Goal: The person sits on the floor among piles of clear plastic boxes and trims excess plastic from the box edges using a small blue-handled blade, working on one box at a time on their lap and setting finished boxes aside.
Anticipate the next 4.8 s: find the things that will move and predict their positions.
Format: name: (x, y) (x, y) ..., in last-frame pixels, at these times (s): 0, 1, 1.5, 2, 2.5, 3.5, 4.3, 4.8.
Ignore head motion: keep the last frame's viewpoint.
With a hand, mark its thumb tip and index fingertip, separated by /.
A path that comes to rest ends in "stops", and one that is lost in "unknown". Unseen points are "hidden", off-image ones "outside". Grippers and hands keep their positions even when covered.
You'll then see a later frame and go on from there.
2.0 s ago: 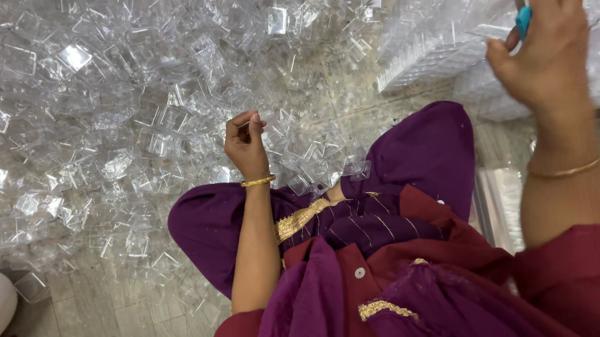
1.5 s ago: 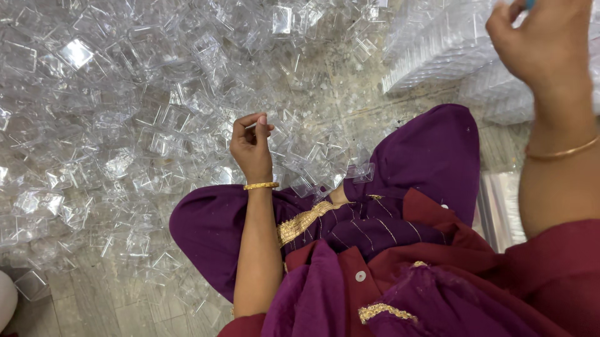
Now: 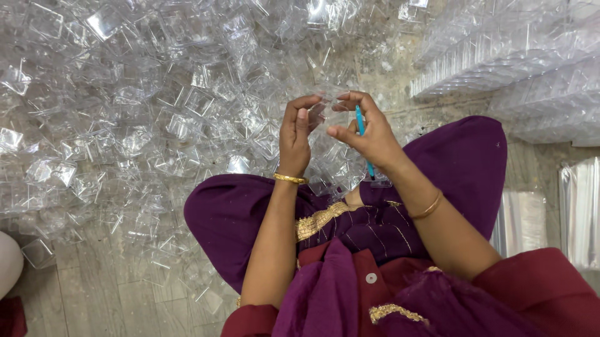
blue-handled blade: (364, 137) (359, 118) (431, 64) outside (386, 77) (386, 133) (505, 93) outside
clear plastic box: hidden hidden hidden hidden (373, 37) (332, 107) hidden hidden
left hand: (301, 110)/(313, 101) (321, 120)/(321, 104) (300, 112)/(306, 105) (302, 110)/(308, 104) (301, 108)/(300, 95) (299, 111)/(319, 111) (304, 110)/(301, 93) (304, 110)/(302, 95)
right hand: (331, 131)/(340, 98) (337, 110)/(334, 99) outside (474, 1)/outside (372, 72)/(359, 45) (364, 110)/(357, 95) outside (584, 2)/(560, 21)

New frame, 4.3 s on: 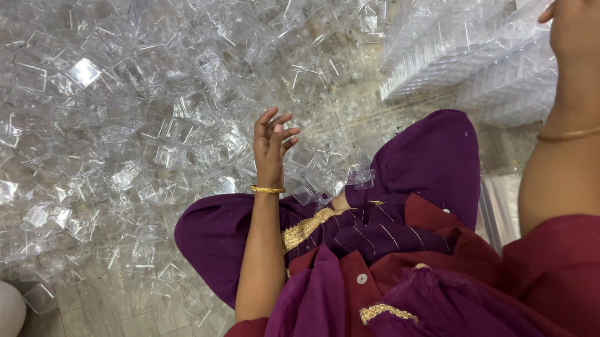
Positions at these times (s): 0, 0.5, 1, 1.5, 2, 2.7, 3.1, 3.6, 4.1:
blue-handled blade: (454, 84) (548, 35) (359, 92) (359, 136) (361, 140) (385, 108) (365, 100) (343, 92) (328, 86)
clear plastic box: hidden hidden (336, 83) (302, 116) (299, 127) (334, 101) hidden hidden hidden
left hand: (278, 124)/(274, 109) (279, 124)/(276, 110) (275, 123)/(276, 111) (292, 128)/(280, 103) (304, 141)/(287, 116) (314, 145)/(293, 114) (280, 131)/(271, 109) (273, 128)/(265, 110) (277, 127)/(272, 112)
right hand: outside/(533, 3) outside/(489, 15) (339, 74)/(342, 70) (331, 127)/(323, 115) (332, 130)/(321, 119) (366, 102)/(357, 98) unknown

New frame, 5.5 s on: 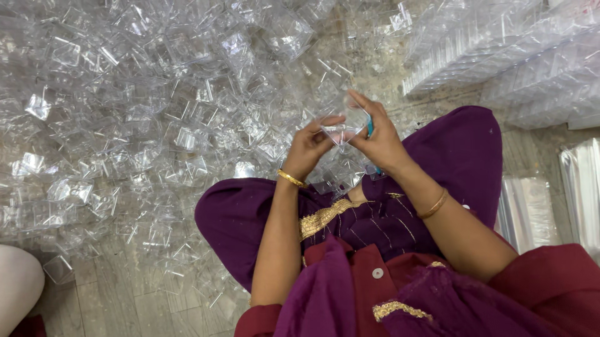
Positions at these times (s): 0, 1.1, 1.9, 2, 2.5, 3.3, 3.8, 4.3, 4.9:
blue-handled blade: (371, 131) outside (396, 129) (392, 133) (399, 140) (370, 136) (373, 134) (383, 73) (382, 126)
clear plastic box: hidden hidden hidden hidden hidden hidden hidden (399, 55) (324, 119)
left hand: (336, 136)/(340, 119) (169, 141)/(176, 128) (265, 248)/(229, 234) (263, 239)/(219, 233) (264, 192)/(208, 182) (223, 41)/(211, 10) (264, 113)/(264, 104) (275, 113)/(277, 103) (301, 115)/(305, 105)
right hand: (343, 135)/(354, 87) outside (384, 96)/(371, 98) (380, 103)/(368, 103) (379, 121)/(371, 116) (359, 112)/(353, 106) (357, 112)/(353, 107) (367, 78)/(377, 62) (361, 109)/(355, 103)

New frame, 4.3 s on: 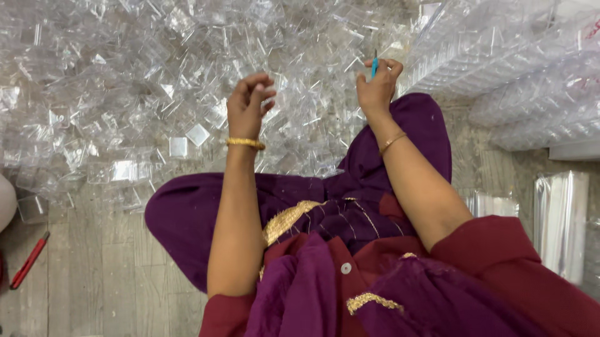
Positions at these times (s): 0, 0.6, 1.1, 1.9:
blue-handled blade: (374, 69) (357, 115) (352, 118) (329, 111)
clear plastic box: (391, 54) (305, 99) (297, 108) (282, 95)
left hand: (261, 86)/(265, 77) (283, 90)/(291, 84) (284, 98)/(298, 96) (258, 82)/(278, 85)
right hand: (358, 72)/(370, 58) (340, 95)/(337, 90) (328, 114)/(321, 107) (325, 116)/(314, 120)

